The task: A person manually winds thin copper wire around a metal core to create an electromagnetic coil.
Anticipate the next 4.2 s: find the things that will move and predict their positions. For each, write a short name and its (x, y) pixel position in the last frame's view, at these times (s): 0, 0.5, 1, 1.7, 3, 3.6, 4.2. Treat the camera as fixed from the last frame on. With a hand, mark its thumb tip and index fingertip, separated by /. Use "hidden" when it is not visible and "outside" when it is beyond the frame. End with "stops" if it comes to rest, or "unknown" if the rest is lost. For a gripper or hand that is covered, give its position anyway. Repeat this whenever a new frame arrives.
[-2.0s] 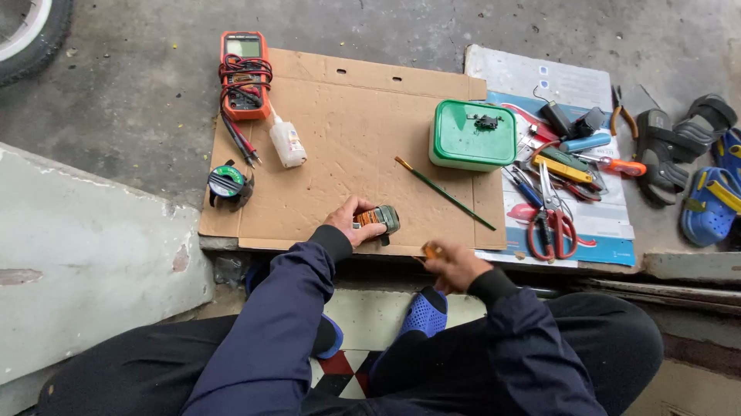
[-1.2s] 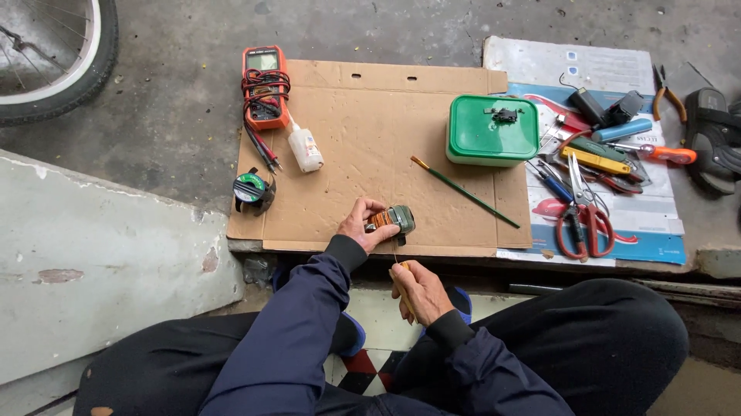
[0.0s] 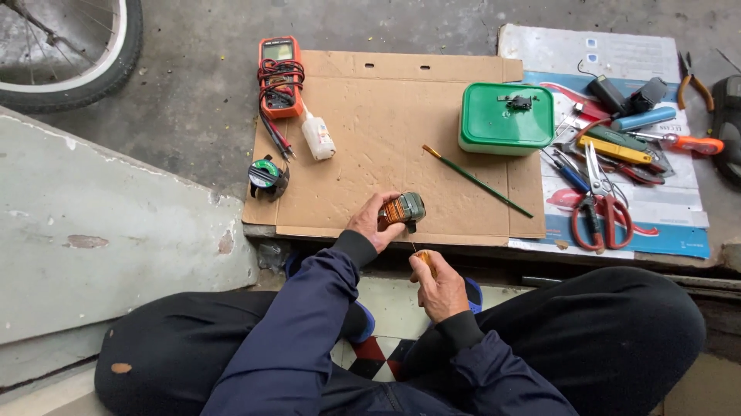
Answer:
copper wire shuttle: (424, 261) (426, 264) (422, 264) (427, 278) (426, 292) (431, 268) (440, 265)
right hand: (415, 260)/(412, 259) (415, 262)/(413, 261) (414, 267)/(415, 265) (417, 262)/(415, 276) (420, 260)/(413, 268) (417, 259)/(414, 291) (434, 241)/(430, 251)

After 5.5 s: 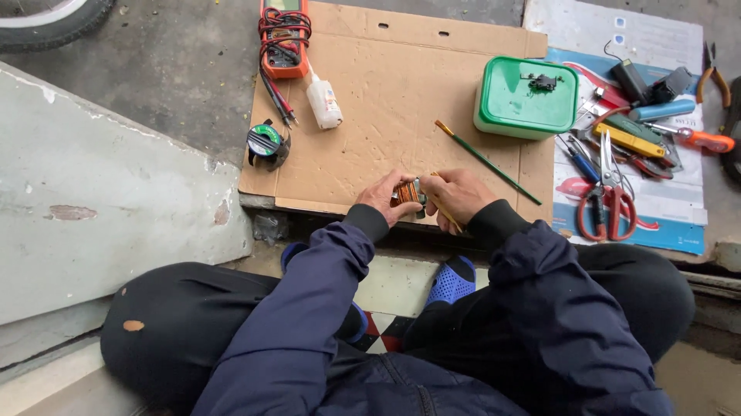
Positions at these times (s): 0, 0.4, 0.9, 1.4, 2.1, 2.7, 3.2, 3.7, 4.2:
copper wire shuttle: (445, 208) (429, 197) (434, 199) (432, 128) (405, 142) (402, 165) (404, 176) (419, 223) (418, 243)
left hand: (421, 209)/(413, 181) (423, 204)/(411, 181) (418, 200)/(407, 189) (419, 200)/(408, 192) (420, 200)/(410, 191) (420, 192)/(397, 183) (419, 188)/(392, 170) (419, 194)/(406, 185) (417, 192)/(408, 183)
right hand: (424, 182)/(429, 207) (418, 176)/(416, 184) (421, 178)/(418, 184) (428, 141)/(436, 117) (403, 138)/(404, 123) (399, 163)/(395, 149) (388, 150)/(400, 173) (428, 221)/(433, 228) (411, 256)/(414, 262)

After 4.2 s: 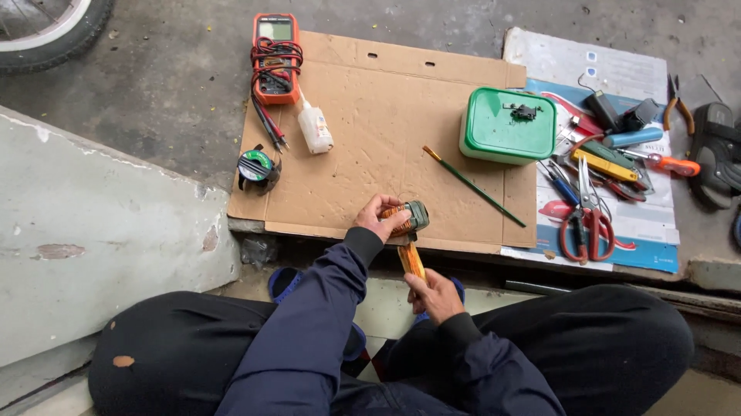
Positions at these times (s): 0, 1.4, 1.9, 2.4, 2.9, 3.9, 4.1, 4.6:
copper wire shuttle: (412, 263) (436, 316) (441, 327) (477, 344) (478, 338) (461, 331) (463, 330) (460, 325)
left hand: (411, 214)/(402, 205) (410, 216)/(403, 205) (410, 217)/(400, 204) (408, 213)/(403, 206) (415, 239)/(407, 202) (410, 228)/(408, 197) stops
right hand: (406, 276)/(409, 282) (427, 314)/(417, 313) (434, 328)/(430, 339) (469, 315)/(453, 315) (472, 312)/(457, 318) (448, 331)/(443, 342) (449, 328)/(442, 338) (445, 323)/(435, 331)

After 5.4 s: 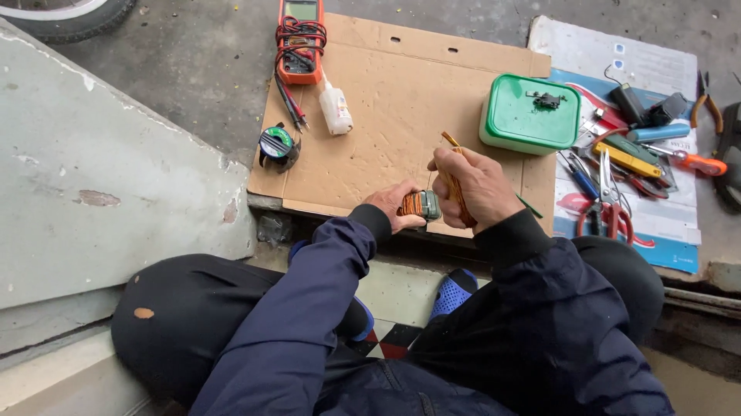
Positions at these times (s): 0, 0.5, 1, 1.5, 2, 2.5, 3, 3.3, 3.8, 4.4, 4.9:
copper wire shuttle: (460, 194) (451, 157) (452, 155) (451, 149) (451, 138) (471, 146) (444, 141) (429, 155) (424, 164) (417, 185) (416, 227)
left hand: (423, 224)/(418, 193) (426, 218)/(418, 190) (426, 205)/(416, 191) (428, 204)/(397, 207) (426, 207)/(396, 203) (431, 202)/(407, 190) (431, 202)/(413, 192) (430, 203)/(409, 193) (430, 203)/(410, 194) (429, 199)/(403, 191) (429, 200)/(407, 187)
right hand: (439, 150)/(434, 166) (441, 120)/(435, 132) (442, 120)/(438, 131) (431, 134)/(436, 139) (434, 144)/(440, 138) (454, 142)/(464, 134) (425, 140)/(433, 129) (421, 139)/(429, 135) (414, 148)/(423, 141) (417, 177)/(411, 178) (410, 229)/(420, 239)

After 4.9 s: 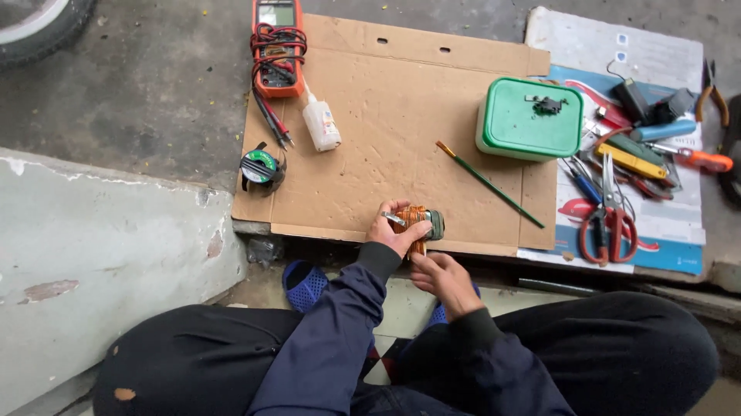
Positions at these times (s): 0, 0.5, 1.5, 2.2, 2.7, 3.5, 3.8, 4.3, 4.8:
metal core with copper coil: (420, 221) (421, 224) (420, 222) (418, 223) (418, 220) (417, 218) (416, 222) (430, 232) (430, 229)
copper wire shuttle: (419, 250) (422, 265) (417, 284) (422, 286) (424, 281) (441, 295) (443, 296) (447, 296) (441, 298)
left hand: (433, 224)/(409, 206) (435, 227)/(417, 213) (435, 229)/(423, 214) (436, 230)/(425, 214) (430, 220)/(418, 210) (428, 217)/(415, 208) (425, 215)/(410, 209) (425, 186)/(408, 189) (423, 246)/(427, 212)
right hand: (414, 254)/(423, 260) (411, 278)/(414, 283) (410, 305)/(415, 301) (408, 295)/(416, 291) (414, 287)/(417, 280) (436, 275)/(428, 277) stops

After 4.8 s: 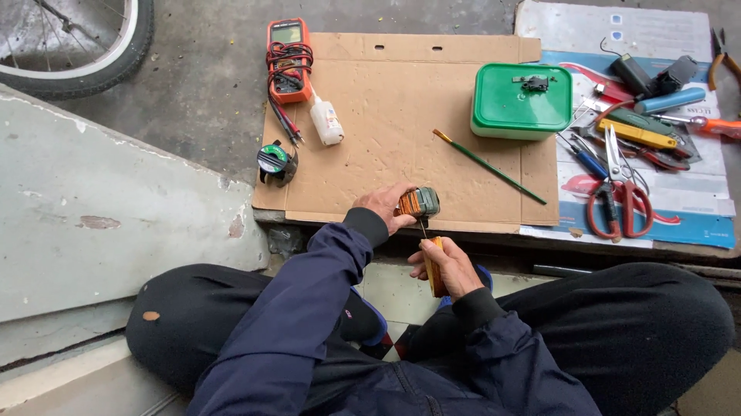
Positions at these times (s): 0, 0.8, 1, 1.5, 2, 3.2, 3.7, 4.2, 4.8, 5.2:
copper wire shuttle: (434, 266) (433, 258) (435, 259) (438, 219) (426, 207) (437, 135) (429, 117) (432, 108) (441, 106) (412, 137)
left hand: (413, 220)/(414, 188) (412, 222)/(408, 193) (414, 222)/(408, 191) (413, 221)/(412, 191) (414, 218)/(409, 192) (415, 213)/(412, 189) (422, 209)/(415, 187) (418, 209)/(413, 189) (415, 205)/(384, 190) (418, 204)/(397, 194)
right hand: (425, 242)/(423, 246) (427, 239)/(423, 253) (429, 240)/(424, 255) (425, 227)/(429, 228) (413, 211)/(421, 202) (429, 151)/(437, 116) (418, 123)/(432, 98) (422, 112)/(441, 87) (442, 98)/(454, 84) (403, 141)/(411, 120)

